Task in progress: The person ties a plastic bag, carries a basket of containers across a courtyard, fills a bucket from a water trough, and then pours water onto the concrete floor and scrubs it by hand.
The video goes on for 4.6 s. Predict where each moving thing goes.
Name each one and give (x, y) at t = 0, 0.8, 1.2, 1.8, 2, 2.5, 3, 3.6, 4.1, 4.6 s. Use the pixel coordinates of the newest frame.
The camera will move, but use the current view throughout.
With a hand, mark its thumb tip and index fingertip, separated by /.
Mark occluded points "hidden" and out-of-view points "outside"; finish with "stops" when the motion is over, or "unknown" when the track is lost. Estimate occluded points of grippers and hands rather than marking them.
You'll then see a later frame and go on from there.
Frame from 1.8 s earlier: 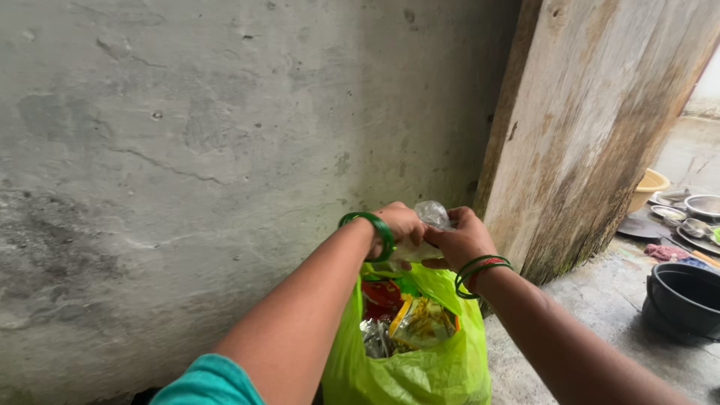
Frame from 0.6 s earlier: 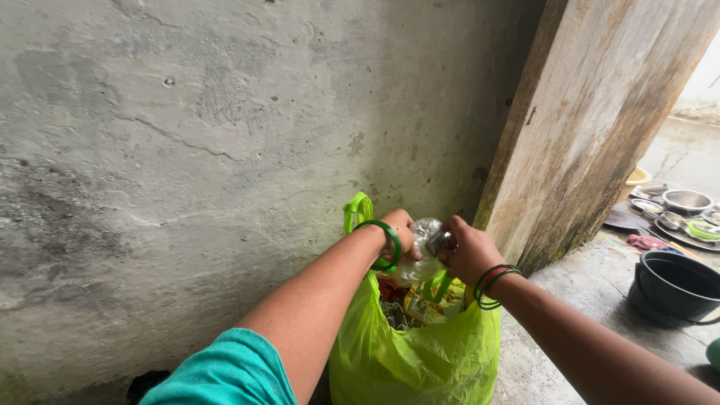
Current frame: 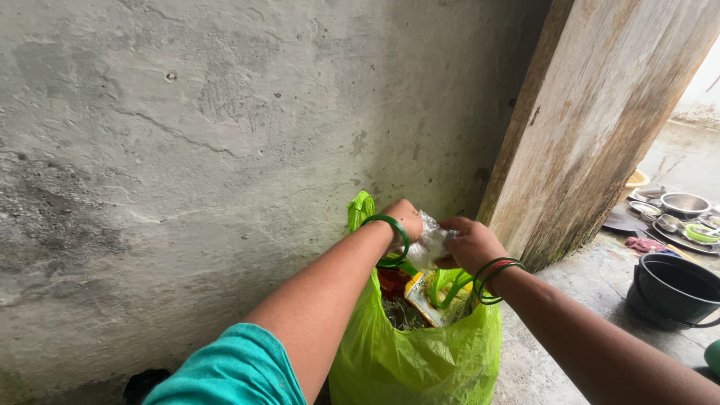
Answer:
lime green plastic bag: (416, 337) (416, 337) (416, 337) (401, 323) (408, 324) (416, 334) (417, 318) (411, 323) (410, 320) (408, 312)
crumpled clear plastic wrapper: (430, 241) (439, 238) (396, 267) hidden hidden hidden hidden hidden hidden hidden
left hand: (418, 233)/(420, 230) (428, 241)/(422, 223) (370, 218)/(362, 193) (395, 195)/(388, 199) (393, 190)/(388, 181) (399, 189)/(399, 151) (448, 313)/(442, 304) (443, 300)/(438, 292) (430, 296)/(425, 289) (433, 288)/(430, 281)
right hand: (441, 238)/(432, 227) (438, 226)/(428, 228) (397, 271)/(398, 258) (385, 284)/(381, 284) (394, 288)/(390, 269) (428, 276)/(440, 226) (466, 220)/(466, 222) (490, 198)/(475, 198) (473, 204)/(471, 201) (436, 210)/(430, 188)

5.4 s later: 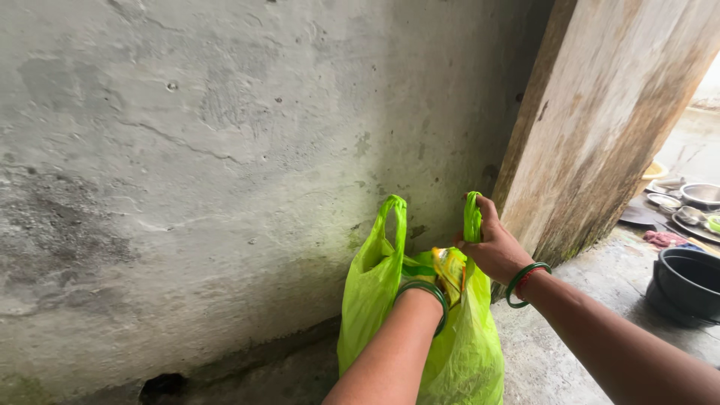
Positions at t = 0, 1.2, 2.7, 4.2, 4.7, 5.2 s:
lime green plastic bag: (425, 321) (440, 326) (443, 324) (437, 334) (431, 330) (426, 325)
left hand: (439, 292)/(437, 287) (466, 230)/(475, 217) (435, 234)/(428, 237) (400, 233)/(403, 249) (403, 227)/(405, 239) (394, 226)/(404, 242)
right hand: (460, 245)/(469, 197) (436, 244)/(428, 251) (430, 252)/(440, 244) (467, 255)/(479, 272) (476, 256)/(481, 272) (452, 259)/(452, 257)

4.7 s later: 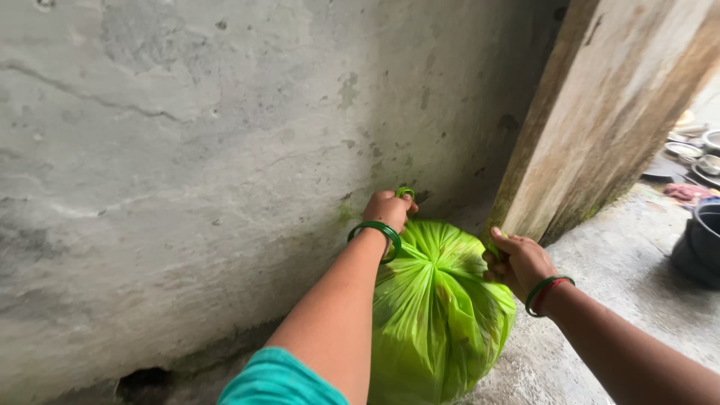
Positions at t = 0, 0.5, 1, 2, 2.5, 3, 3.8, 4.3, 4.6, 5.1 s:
left hand: (405, 193)/(407, 207) (394, 192)/(406, 212) (398, 190)/(403, 213) (408, 169)/(413, 182) (464, 218)/(436, 214) (399, 195)/(409, 220) (424, 256)/(421, 245) (413, 252)/(425, 239) (415, 250)/(420, 241) (420, 236)/(427, 230)
right hand: (493, 226)/(499, 245) (464, 230)/(463, 227) (486, 244)/(488, 237) (431, 232)/(425, 245) (441, 229)/(435, 247) (439, 243)/(436, 252) (430, 252)/(433, 235) (428, 248)/(442, 237) (430, 249)/(444, 240) (433, 250)/(441, 238)

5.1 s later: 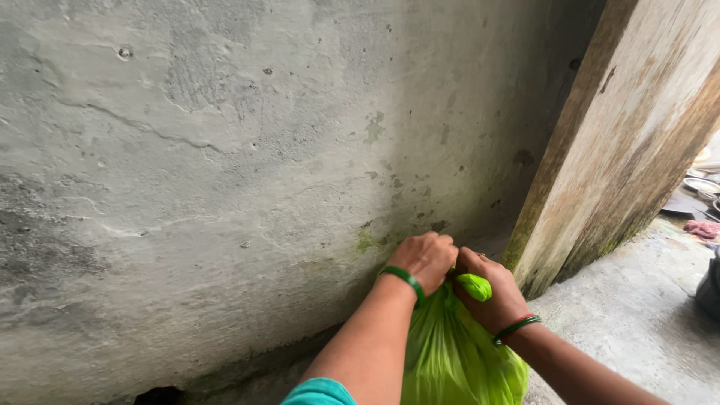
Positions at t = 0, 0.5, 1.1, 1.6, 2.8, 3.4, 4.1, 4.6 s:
lime green plastic bag: (459, 351) (458, 351) (456, 346) (458, 340) (457, 332) (462, 320) (434, 251) (466, 257)
left hand: (436, 266)/(444, 260) (440, 266)/(445, 259) (440, 262)/(448, 259) (400, 267)/(403, 265) (435, 225)/(423, 237) (449, 217)/(443, 213) (575, 166)/(576, 151) outside
right hand: (451, 281)/(459, 269) (455, 280)/(462, 272) (451, 283)/(461, 274) (467, 258)/(464, 270) (483, 229)/(470, 234) (463, 219)/(465, 217) (484, 280)/(499, 259) (571, 257)/(577, 255)

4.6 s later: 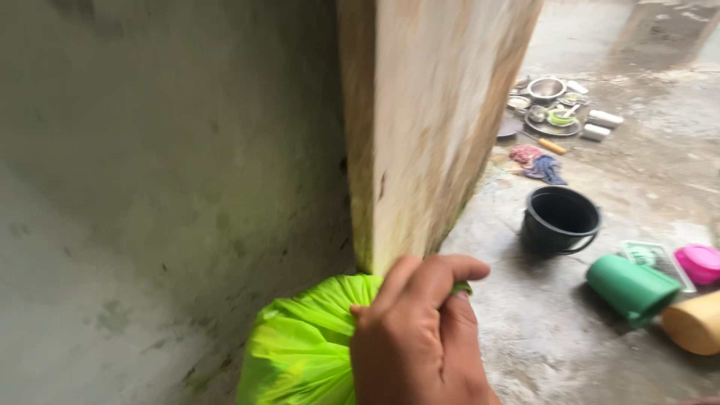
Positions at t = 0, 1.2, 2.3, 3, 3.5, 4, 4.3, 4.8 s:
lime green plastic bag: (321, 343) hidden hidden hidden hidden outside outside outside

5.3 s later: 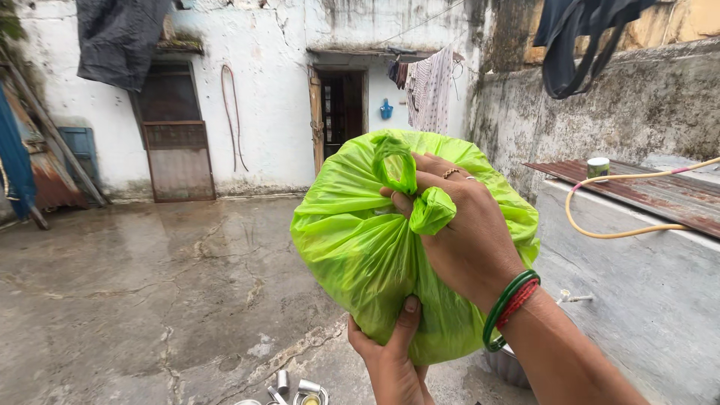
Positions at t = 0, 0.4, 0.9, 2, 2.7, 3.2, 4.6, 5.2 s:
lime green plastic bag: (412, 242) (394, 223) (433, 211) (426, 208) (409, 196) (390, 178) (362, 150) (360, 144)
left hand: (411, 298)/(356, 303) (395, 264)/(355, 279) (435, 240)/(395, 257) (416, 215)/(392, 228) (402, 200)/(386, 211) (384, 183)/(370, 193) (357, 154)/(351, 159) (355, 145)/(350, 151)
right hand: (395, 198)/(386, 185) (377, 187)/(376, 181) (419, 174)/(418, 170) (422, 176)/(423, 175) (404, 174)/(405, 174) (386, 161)/(387, 160) (359, 140)/(360, 139) (358, 134)/(358, 133)

